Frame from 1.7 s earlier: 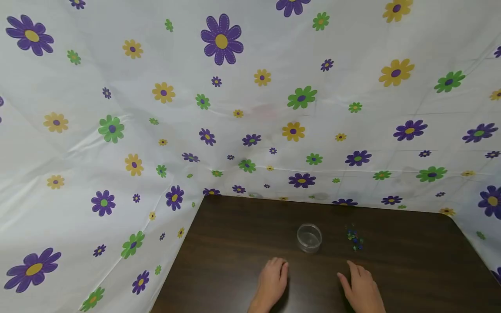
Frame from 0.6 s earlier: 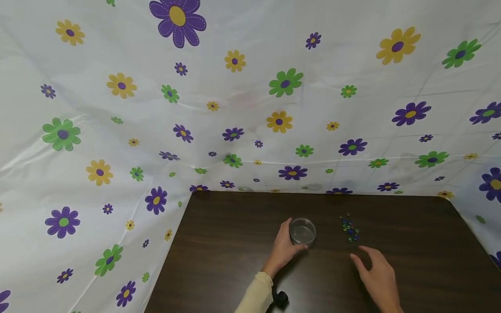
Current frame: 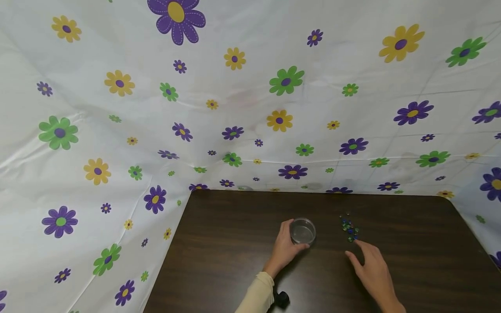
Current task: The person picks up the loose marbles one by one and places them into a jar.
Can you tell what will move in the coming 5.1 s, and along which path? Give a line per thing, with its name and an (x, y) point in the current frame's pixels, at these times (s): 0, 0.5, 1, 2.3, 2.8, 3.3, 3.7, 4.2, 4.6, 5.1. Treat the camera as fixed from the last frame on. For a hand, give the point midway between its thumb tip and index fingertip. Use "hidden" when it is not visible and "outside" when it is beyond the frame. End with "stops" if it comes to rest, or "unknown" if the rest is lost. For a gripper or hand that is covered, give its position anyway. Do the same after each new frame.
green glass marble: (350, 239) (350, 239) (350, 239) (347, 239) (348, 234) (349, 229) (340, 230) (320, 232) (316, 234) (310, 239)
right hand: (356, 251) (358, 248) (357, 242) (350, 245) (353, 239) (354, 232) (344, 231) (325, 234) (321, 236) (326, 237)

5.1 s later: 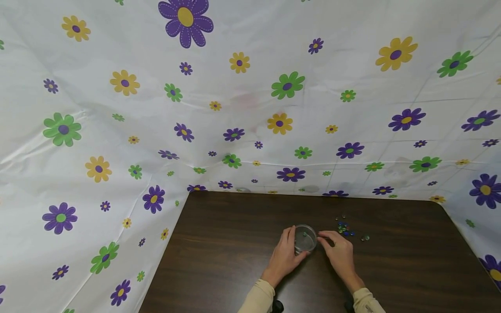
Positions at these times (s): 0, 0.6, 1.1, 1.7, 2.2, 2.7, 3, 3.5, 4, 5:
pale green glass marble: (367, 237) (367, 237) hidden hidden (368, 259) (363, 248) (357, 241) (328, 235) (315, 234) (306, 238)
right hand: (323, 238) (332, 238) (367, 247) (374, 259) (373, 260) (368, 250) (361, 244) (332, 236) (319, 237) (324, 234)

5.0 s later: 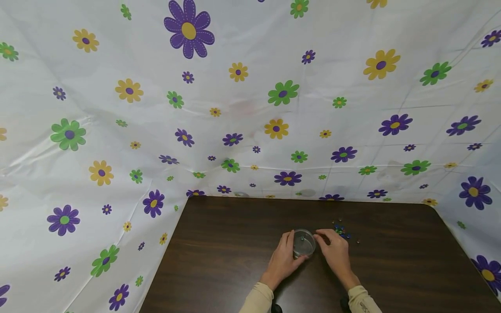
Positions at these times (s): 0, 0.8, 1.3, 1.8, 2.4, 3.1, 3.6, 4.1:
small amber marble: (358, 242) hidden hidden hidden (357, 240) (356, 241) (350, 238) (345, 232)
right hand: (320, 235) (334, 233) (357, 234) (364, 239) (362, 242) (362, 243) (356, 240) (350, 235)

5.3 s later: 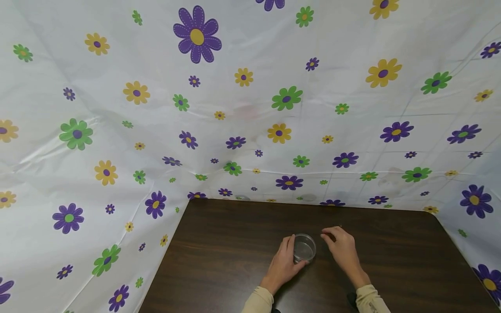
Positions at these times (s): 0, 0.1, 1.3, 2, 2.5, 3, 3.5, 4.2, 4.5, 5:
small amber marble: (322, 233) (319, 234) (311, 239) hidden hidden hidden hidden hidden hidden hidden
right hand: (327, 236) (325, 236) (315, 242) (317, 240) (331, 237) (345, 238) (352, 239) (350, 243) (351, 243) (354, 247)

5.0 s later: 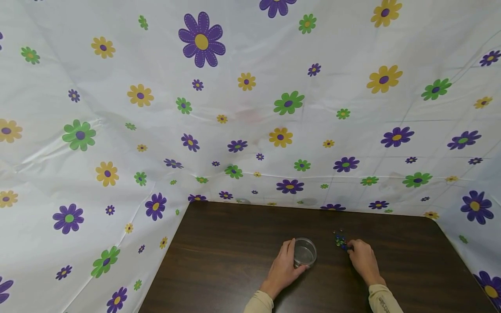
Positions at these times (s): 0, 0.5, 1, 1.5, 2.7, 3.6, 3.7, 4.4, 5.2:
blue glass marble: (348, 248) (349, 248) (343, 242) (338, 237) (325, 237) (312, 240) (312, 241) hidden hidden
right hand: (354, 251) (354, 251) (349, 246) (343, 240) (330, 240) (317, 244) (317, 243) (317, 243) (331, 242)

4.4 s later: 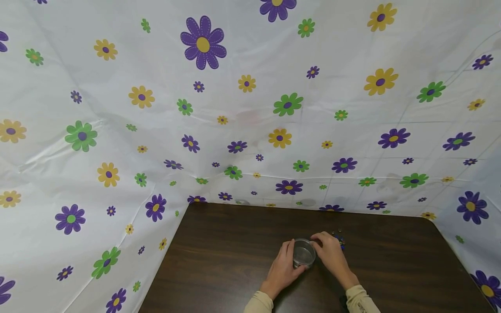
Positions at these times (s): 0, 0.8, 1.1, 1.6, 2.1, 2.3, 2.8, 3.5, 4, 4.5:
small green marble: (337, 245) (337, 245) (337, 245) (337, 245) (337, 245) (337, 245) (337, 245) (337, 246) (328, 240) (318, 239)
right hand: (316, 243) (330, 242) (339, 241) (344, 247) (345, 249) (345, 249) (344, 251) (342, 251) (333, 243) (323, 243)

